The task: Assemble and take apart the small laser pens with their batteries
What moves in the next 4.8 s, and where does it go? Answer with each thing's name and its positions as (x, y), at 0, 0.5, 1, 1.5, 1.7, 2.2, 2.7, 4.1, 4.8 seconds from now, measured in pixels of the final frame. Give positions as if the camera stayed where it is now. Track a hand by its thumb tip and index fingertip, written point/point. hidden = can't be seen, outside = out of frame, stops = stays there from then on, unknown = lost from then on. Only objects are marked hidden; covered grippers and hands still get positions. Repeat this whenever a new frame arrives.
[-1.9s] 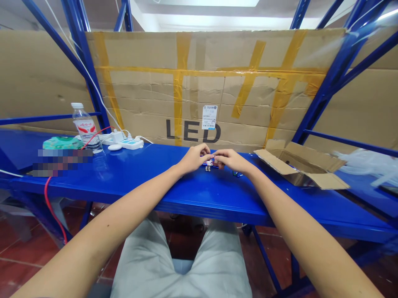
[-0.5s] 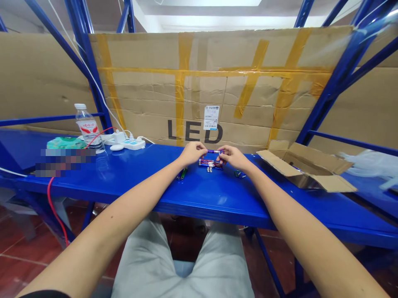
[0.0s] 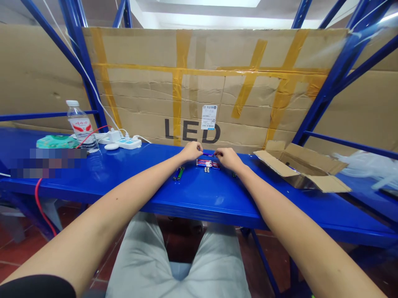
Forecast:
green laser pen: (180, 173) (180, 173) (180, 173) (180, 173) (180, 173) (181, 173) (183, 174) (217, 160) (217, 165)
left hand: (201, 154)/(202, 153) (200, 158)/(200, 159) (199, 158)/(201, 159) (201, 158)/(205, 159) (200, 157)/(204, 157) (181, 166)/(183, 166) (183, 166)/(184, 168) (206, 170)/(206, 171) (195, 170)/(200, 171)
right hand: (219, 155)/(214, 156) (215, 160)/(212, 161) (215, 161)/(210, 161) (213, 161)/(208, 159) (213, 160)/(209, 158) (192, 173)/(185, 171) (186, 175)/(183, 175) (217, 167)/(217, 162) (217, 173)/(215, 166)

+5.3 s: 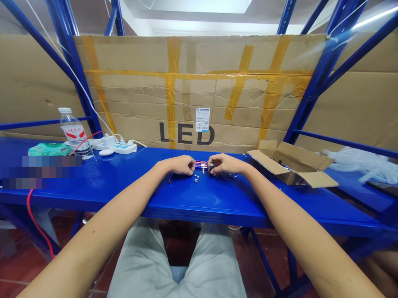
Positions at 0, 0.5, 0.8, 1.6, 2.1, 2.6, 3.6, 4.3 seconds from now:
left hand: (190, 174)/(192, 173) (200, 165)/(203, 165) (207, 165)/(211, 165) (193, 174)/(199, 175) (195, 173)/(196, 174) (207, 166)/(211, 168) (204, 167)/(204, 166) (196, 182)/(196, 181)

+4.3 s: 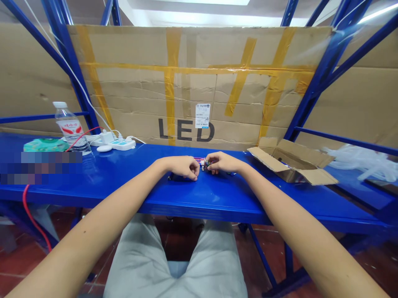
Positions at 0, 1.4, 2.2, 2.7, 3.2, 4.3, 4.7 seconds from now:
green laser pen: (206, 165) (206, 156) (207, 156) (206, 157) (208, 161) (206, 158) (202, 156)
left hand: (195, 179)/(195, 178) (202, 157)/(202, 158) (203, 157)/(203, 159) (203, 158)/(203, 160) (210, 168)/(212, 150) (211, 167)/(207, 151) (206, 166)/(207, 148)
right hand: (208, 170)/(207, 166) (207, 156)/(205, 159) (207, 157)/(206, 159) (206, 159)/(204, 162) (204, 150)/(207, 154) (219, 168)/(224, 169) (213, 157)/(210, 153)

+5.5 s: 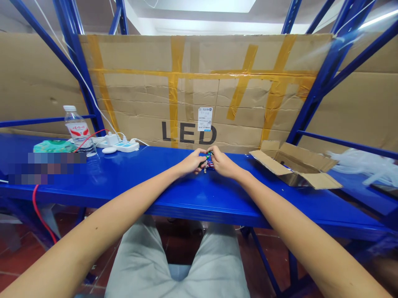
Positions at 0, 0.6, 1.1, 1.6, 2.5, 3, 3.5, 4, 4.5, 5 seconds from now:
green laser pen: (206, 158) (205, 153) (206, 153) (208, 158) (209, 156) (210, 157) (211, 156) (211, 155) stops
left hand: (207, 158)/(209, 154) (205, 155)/(207, 151) (202, 154)/(203, 151) (205, 158)/(207, 155) (186, 135)/(200, 146) stops
right hand: (212, 157)/(208, 154) (211, 157)/(209, 154) (212, 160)/(210, 158) (209, 159)/(214, 162) (213, 157)/(213, 161) (215, 158)/(216, 162) (216, 156)/(215, 161) (216, 156)/(215, 160) (216, 156)/(217, 161) (218, 153)/(219, 159)

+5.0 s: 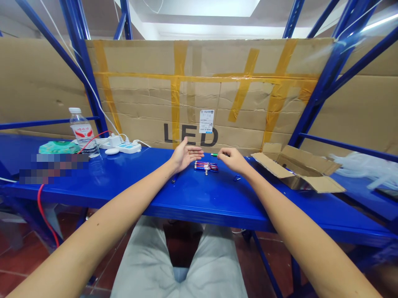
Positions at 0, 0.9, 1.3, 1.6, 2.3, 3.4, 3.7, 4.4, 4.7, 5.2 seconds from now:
green laser pen: (215, 155) (215, 156) (216, 156) (215, 157) (208, 160) (205, 160) stops
blue laser pen: hidden (175, 177) (175, 177) (175, 177) (175, 177) (175, 177) (175, 177) (175, 177) (171, 176) (166, 174)
left hand: (186, 136)/(201, 147) (186, 136)/(201, 148) (187, 136)/(202, 147) (189, 137)/(203, 149) (208, 162)/(209, 159) (199, 159)/(201, 159) (199, 160)/(201, 161) (183, 166)/(182, 165) (181, 172)/(182, 171) (177, 167)/(182, 169)
right hand: (219, 155)/(220, 161) (219, 157)/(220, 161) (219, 156)/(220, 161) (217, 156)/(220, 163) (209, 158)/(214, 164) (215, 159)/(211, 160) (215, 162)/(210, 163) (210, 159)/(207, 161) (173, 185)/(174, 181) (171, 178)/(173, 173)

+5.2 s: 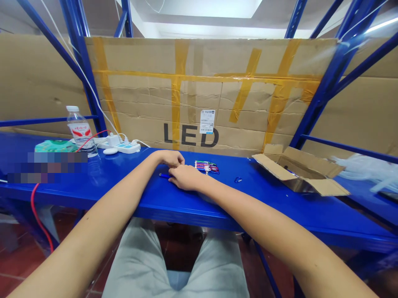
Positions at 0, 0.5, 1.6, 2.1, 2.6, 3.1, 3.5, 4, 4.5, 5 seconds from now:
blue laser pen: (166, 175) (215, 154) (216, 167) (213, 169) (213, 168) (215, 173) (213, 170) (215, 172) (213, 169) (213, 169)
left hand: (177, 168)/(182, 170) (198, 180)/(199, 177) (202, 176)/(207, 176) (199, 177)/(201, 178) (208, 166)/(212, 167) (204, 178)/(207, 179) (208, 165)/(211, 165) (208, 180)/(209, 180) (210, 166)/(211, 166) (200, 182)/(203, 179)
right hand: (171, 180)/(173, 174) (219, 156)/(219, 155) (220, 173)/(216, 171) (214, 173)/(212, 172) (212, 170)/(212, 170) (219, 179)/(212, 175) (212, 174)/(213, 171) (219, 176)/(213, 174) (214, 174)/(213, 171) (214, 174)/(212, 171)

